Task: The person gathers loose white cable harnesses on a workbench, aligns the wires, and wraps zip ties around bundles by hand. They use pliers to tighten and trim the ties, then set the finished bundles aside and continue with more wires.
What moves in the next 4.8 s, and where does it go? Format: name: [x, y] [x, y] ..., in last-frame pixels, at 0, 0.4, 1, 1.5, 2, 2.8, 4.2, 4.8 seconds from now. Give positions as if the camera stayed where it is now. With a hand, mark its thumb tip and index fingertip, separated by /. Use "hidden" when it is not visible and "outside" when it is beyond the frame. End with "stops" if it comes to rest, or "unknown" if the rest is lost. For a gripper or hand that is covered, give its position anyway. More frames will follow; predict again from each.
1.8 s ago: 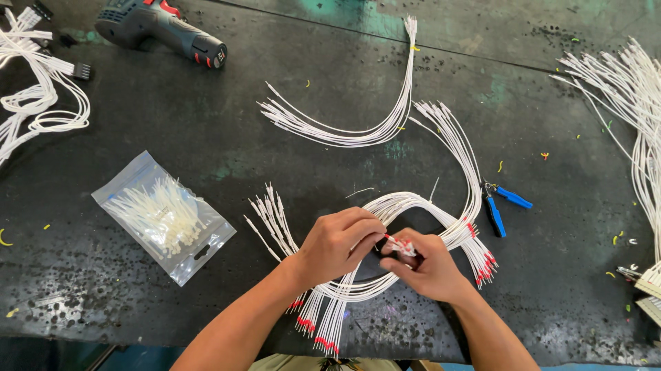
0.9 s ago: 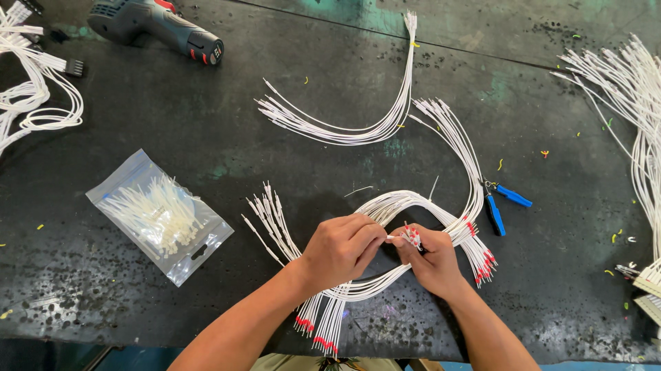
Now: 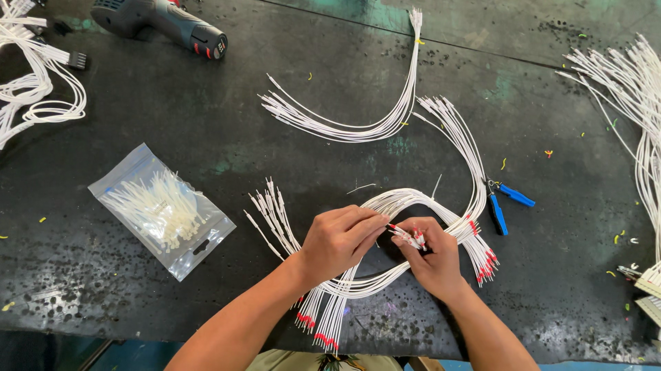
left hand: [381, 231]/[386, 218] [380, 235]/[383, 227] [375, 242]/[379, 233] [378, 237]/[380, 231] [379, 237]/[384, 219] [387, 241]/[386, 229] stops
right hand: [396, 239]/[402, 227] [393, 248]/[399, 234] [395, 244]/[398, 233] [399, 238]/[402, 238] [393, 240]/[393, 239] [389, 245]/[391, 235] [399, 242]/[400, 241] [397, 238]/[396, 242]

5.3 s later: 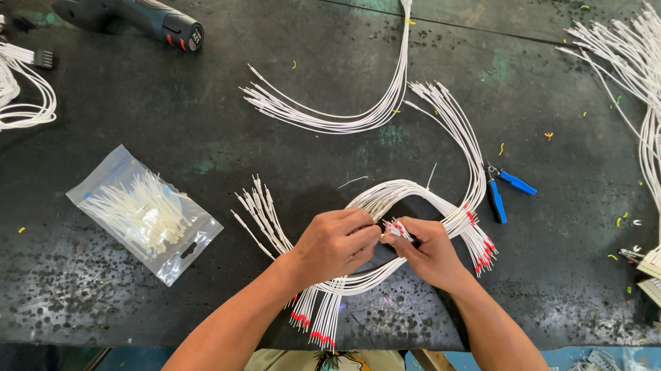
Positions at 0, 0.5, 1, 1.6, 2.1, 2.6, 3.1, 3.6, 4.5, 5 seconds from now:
left hand: [371, 240]/[372, 236] [382, 237]/[386, 221] [369, 234]/[369, 230] [367, 234]/[371, 229] [370, 233]/[372, 229] [369, 235]/[374, 231] [376, 231]/[377, 222] [376, 228]/[371, 225] [376, 229]/[375, 225] [374, 228]/[377, 208]
right hand: [388, 235]/[385, 239] [383, 237]/[390, 239] [404, 240]/[390, 227] [403, 237]/[394, 222] [394, 234]/[395, 235] [396, 232]/[389, 232] [395, 232]/[391, 237] [393, 231]/[391, 237] [392, 229]/[386, 235] [382, 237]/[386, 236]

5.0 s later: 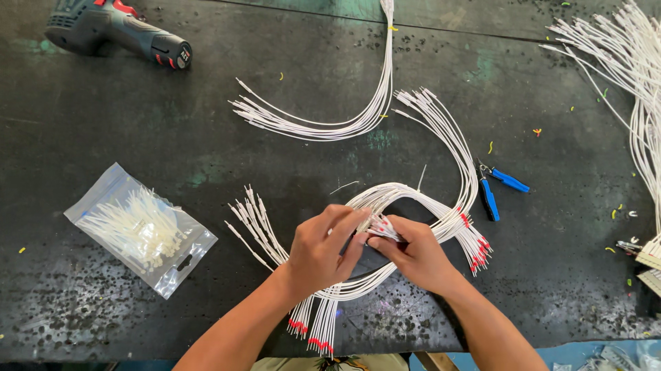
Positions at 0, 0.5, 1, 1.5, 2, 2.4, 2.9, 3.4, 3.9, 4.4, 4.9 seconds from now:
white wire bundle with red-marked tips: [469, 180] [467, 183] [471, 182] [470, 184] [471, 185] [477, 186] [480, 187] [483, 200] [480, 178] [498, 206] [491, 208]
blue-handled cutting pliers: [495, 185] [495, 185] [495, 185] [495, 185] [495, 185] [495, 185] [495, 185] [495, 185] [528, 191] [32, 225] hidden
left hand: [363, 232]/[363, 213] [362, 229]/[361, 224] [361, 228]/[360, 224] [358, 225]/[355, 222] [363, 232]/[359, 229] [366, 235]/[363, 232] [369, 239]/[367, 236] [467, 292]/[485, 276] [537, 224]/[536, 224] [116, 206]/[112, 201] [333, 262]/[332, 243]
right hand: [373, 241]/[377, 240] [396, 239]/[378, 216] [389, 233]/[386, 231] [391, 235]/[386, 229] [384, 234]/[387, 237] [383, 233]/[384, 238] [380, 235]/[381, 240] [368, 242]/[375, 233] [368, 256]/[366, 238] [382, 250]/[379, 238] [376, 251]/[372, 240]

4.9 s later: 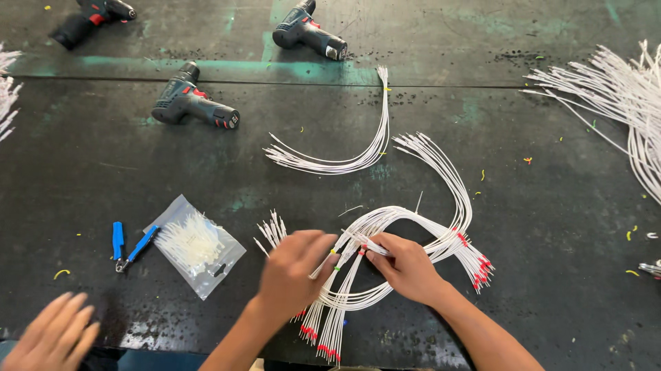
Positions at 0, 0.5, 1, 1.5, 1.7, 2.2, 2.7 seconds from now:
white wire bundle with red-marked tips: [464, 214] [463, 209] [445, 199] [443, 198] [445, 198] [454, 203] [467, 206]
left hand: [328, 255]/[325, 237] [356, 246]/[359, 234] [351, 243]/[346, 238] [353, 243]/[349, 239] [355, 244]/[351, 239] [352, 243]/[346, 212] [374, 266]/[380, 216]
right hand: [369, 255]/[367, 246] [375, 250]/[371, 245] [381, 249]/[376, 256] [375, 252]/[380, 257] [374, 252]/[380, 255] [371, 254]/[376, 251] [378, 263]/[383, 255]

